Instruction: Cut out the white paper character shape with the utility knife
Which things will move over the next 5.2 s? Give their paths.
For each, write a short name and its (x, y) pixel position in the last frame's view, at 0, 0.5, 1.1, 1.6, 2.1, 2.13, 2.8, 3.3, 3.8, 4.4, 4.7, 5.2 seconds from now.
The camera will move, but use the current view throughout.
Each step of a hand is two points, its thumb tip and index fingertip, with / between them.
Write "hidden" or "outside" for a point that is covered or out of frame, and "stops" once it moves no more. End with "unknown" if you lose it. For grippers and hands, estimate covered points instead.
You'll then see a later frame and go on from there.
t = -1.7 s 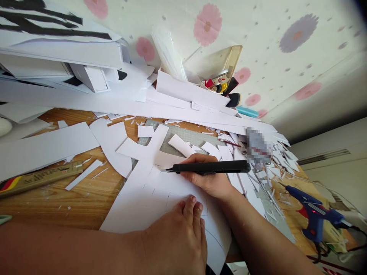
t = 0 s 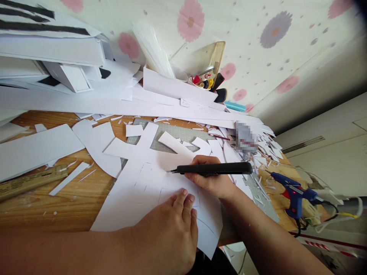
black utility knife: (211, 169) (218, 171) (226, 175) (232, 177) (233, 184) (233, 185) (239, 191) (243, 200) (244, 211) (245, 224) (249, 238) (253, 196)
left hand: (190, 234)/(194, 212) (189, 232)/(194, 212) (189, 232)/(194, 211) (188, 231)/(195, 211) (186, 231)/(194, 211) (186, 231)/(194, 211) (184, 224)/(193, 210) (184, 225)/(195, 210) (185, 224)/(194, 210) (185, 223)/(194, 208) (185, 223)/(194, 209) (190, 232)/(195, 211)
right hand: (185, 175)/(193, 177) (192, 177)/(198, 177) (200, 178)/(205, 180) (204, 179)/(210, 182) (204, 185)/(198, 179) (203, 185)/(198, 179) (209, 187)/(204, 179) (212, 191)/(208, 183) (213, 196)/(209, 188) (212, 200)/(210, 193) (214, 209)/(212, 200) (217, 189)/(215, 179)

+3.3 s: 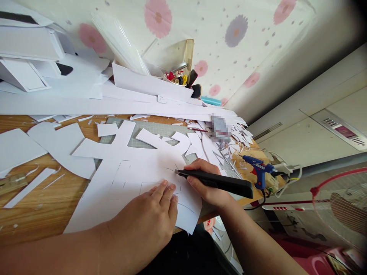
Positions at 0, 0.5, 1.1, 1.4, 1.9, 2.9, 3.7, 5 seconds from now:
black utility knife: (214, 180) (216, 190) (216, 200) (219, 210) (220, 175) (171, 153) (175, 157) (202, 161)
left hand: (167, 213)/(176, 198) (168, 212)/(176, 198) (168, 211)/(176, 197) (168, 211)/(176, 198) (174, 218)/(177, 199) (174, 217)/(177, 200) (175, 222)/(177, 199) (167, 219)/(175, 198)
right hand: (190, 178)/(186, 172) (191, 182)/(187, 176) (190, 186)/(188, 180) (191, 193)/(190, 185) (192, 174)/(190, 166) (145, 162)/(144, 157) (151, 166)/(150, 163) (180, 169)/(181, 166)

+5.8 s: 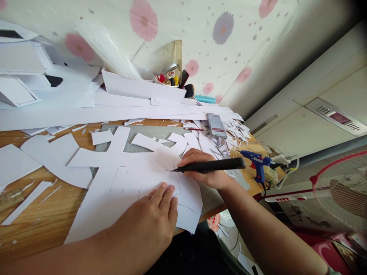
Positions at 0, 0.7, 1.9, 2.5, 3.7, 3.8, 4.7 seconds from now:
black utility knife: (209, 166) (207, 168) (213, 178) (209, 170) (213, 187) (214, 194) (216, 216)
left hand: (169, 218)/(175, 200) (169, 218)/(175, 201) (168, 214)/(176, 199) (170, 219)/(175, 199) (169, 214)/(176, 198) (169, 213)/(177, 198) (164, 209)/(175, 196)
right hand: (185, 173)/(180, 166) (183, 170)/(183, 165) (187, 176)/(185, 173) (184, 172)/(181, 167) (190, 181)/(188, 177) (191, 184)/(189, 180) (193, 202)/(194, 200)

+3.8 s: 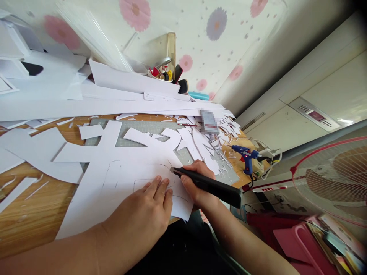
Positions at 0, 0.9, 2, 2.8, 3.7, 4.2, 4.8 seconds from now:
black utility knife: (206, 184) (208, 203) (227, 191) (239, 197) (216, 128) (208, 148) (211, 148)
white paper character shape: (132, 178) (133, 175) (140, 178) (161, 179) (133, 132) (135, 133) (144, 142)
left hand: (164, 205)/(171, 191) (159, 201)/(169, 189) (71, 208)/(65, 190) (95, 252)/(81, 162) (111, 85)/(99, 72) (114, 97)/(106, 93) (130, 111)/(122, 100)
right hand: (185, 176)/(183, 172) (187, 192)/(188, 191) (210, 187)/(205, 184) (226, 198)/(216, 193) (198, 123)/(190, 121) (180, 144)/(180, 132) (191, 133)/(186, 124)

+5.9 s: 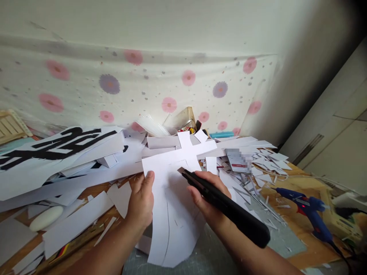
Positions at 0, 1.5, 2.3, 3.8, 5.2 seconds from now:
black utility knife: (221, 202) (181, 209) (187, 209) (189, 207) (193, 211)
white paper character shape: (175, 195) (169, 188) (170, 186) (168, 191) (171, 195)
left hand: (151, 170)/(155, 167) (155, 177)/(162, 179) (157, 176)/(161, 182) (153, 181)/(159, 191) (155, 178)/(158, 192)
right hand: (191, 185)/(195, 174) (171, 195)/(171, 183) (175, 198)/(171, 187) (173, 196)/(181, 182) (179, 201)/(174, 191)

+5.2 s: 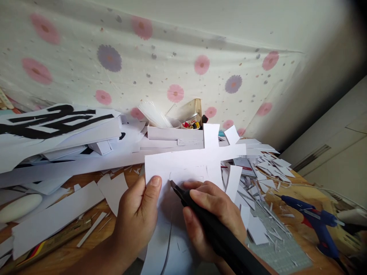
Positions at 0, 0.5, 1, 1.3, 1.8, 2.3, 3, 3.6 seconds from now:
black utility knife: (213, 228) (241, 218) (251, 226) (250, 226) (250, 225) (251, 226) (254, 224) (255, 217)
left hand: (160, 177)/(162, 192) (152, 167)/(160, 169) (153, 177)/(153, 196) (154, 177)/(156, 192) (155, 177)/(155, 196) (154, 179)/(158, 193) (151, 178)/(151, 198) (151, 181)/(154, 194)
right hand: (190, 209)/(189, 198) (203, 208)/(208, 181) (208, 228)/(201, 199) (200, 223)/(199, 196) (200, 221)/(198, 197) (203, 224)/(197, 198) (195, 216)/(197, 195) (192, 208)/(198, 189)

